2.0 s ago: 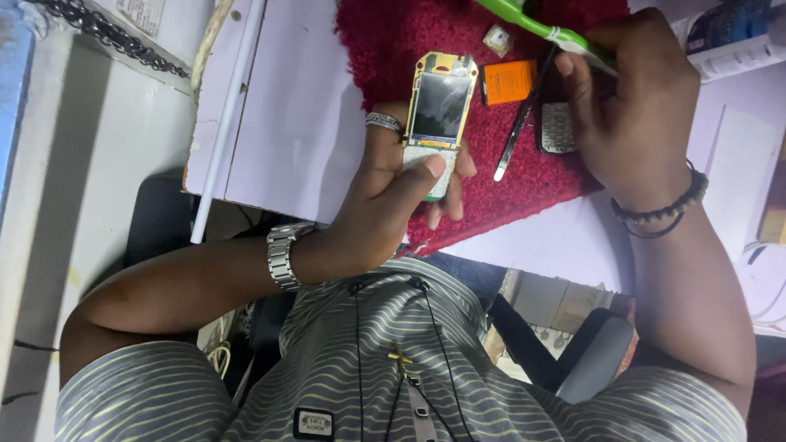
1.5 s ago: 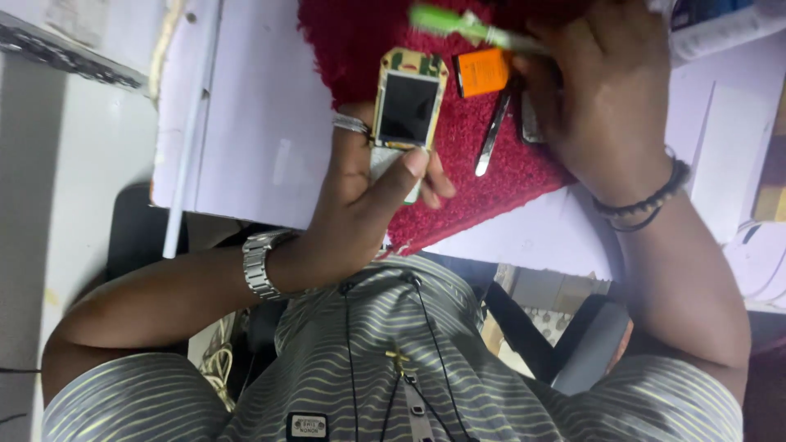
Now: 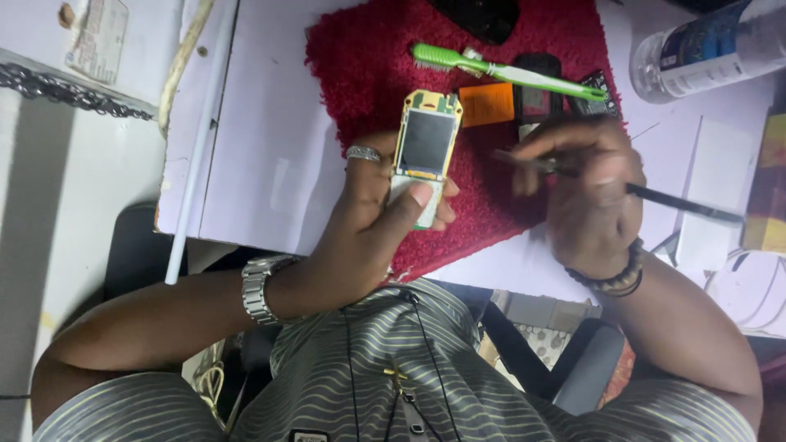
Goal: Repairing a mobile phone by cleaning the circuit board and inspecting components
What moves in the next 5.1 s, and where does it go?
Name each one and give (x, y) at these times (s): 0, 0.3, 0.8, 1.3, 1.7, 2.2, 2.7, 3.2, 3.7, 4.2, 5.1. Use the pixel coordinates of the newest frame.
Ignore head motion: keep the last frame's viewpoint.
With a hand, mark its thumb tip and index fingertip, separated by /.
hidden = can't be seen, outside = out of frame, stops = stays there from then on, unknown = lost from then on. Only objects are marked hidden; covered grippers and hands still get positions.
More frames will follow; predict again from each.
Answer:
black metal tweezers: (620, 187) (537, 171) (525, 170) (533, 170) stops
left hand: (425, 195)/(424, 156) (417, 183)/(413, 146) (417, 187)/(412, 144) (418, 189)/(419, 154) (420, 191)/(423, 161) (421, 191)/(427, 165) (421, 192)/(426, 162) (421, 194)/(425, 165) (419, 192)/(423, 160) (419, 192)/(422, 160) (418, 189)/(414, 160)
right hand: (612, 174)/(534, 153) (492, 179)/(486, 168) (465, 177)/(477, 163) (463, 179)/(479, 175) (461, 180)/(480, 177) (465, 181)/(484, 180) (467, 181)/(486, 181) (464, 182)/(486, 180) (466, 182)/(485, 180) (465, 184)/(488, 182) (463, 180)/(484, 176)

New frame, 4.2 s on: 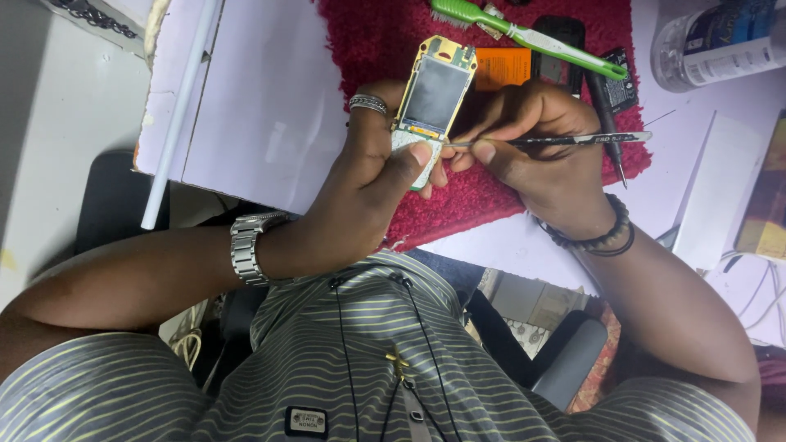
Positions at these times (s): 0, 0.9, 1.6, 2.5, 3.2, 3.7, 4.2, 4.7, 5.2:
phone circuit board with screen: (432, 109) (429, 105) (431, 105) (446, 114) stops
black metal tweezers: (549, 140) (548, 137) (547, 131) (545, 82) (544, 83) (547, 86) stops
left hand: (425, 146)/(431, 113) (424, 143)/(422, 113) (425, 145)/(426, 115) (431, 152)/(451, 95) (433, 151)/(452, 105) (432, 150)/(453, 102) (433, 151)/(453, 109) stops
right hand: (473, 145)/(499, 146) (471, 142)/(495, 139) (475, 138)/(494, 137) (479, 126)/(485, 118) (477, 132)/(482, 121) stops

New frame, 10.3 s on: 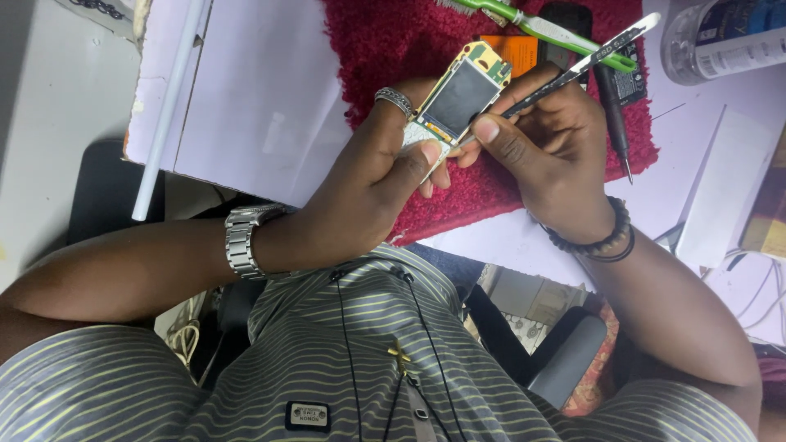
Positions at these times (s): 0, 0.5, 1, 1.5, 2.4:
phone circuit board with screen: (453, 107) (446, 98) (440, 96) (437, 92) (452, 106)
green toothbrush: (537, 27) (537, 27) (533, 21) (562, 28) (523, 119)
black metal tweezers: (559, 80) (617, 68) hidden hidden hidden
left hand: (435, 145)/(458, 107) (431, 138)/(441, 88) (432, 137)/(439, 87) (430, 132)/(433, 82) (422, 127)/(447, 72)
right hand: (480, 121)/(487, 121) (524, 92)/(535, 95) (569, 21)/(583, 12) (592, 35)/(588, 20) (523, 122)/(563, 92)

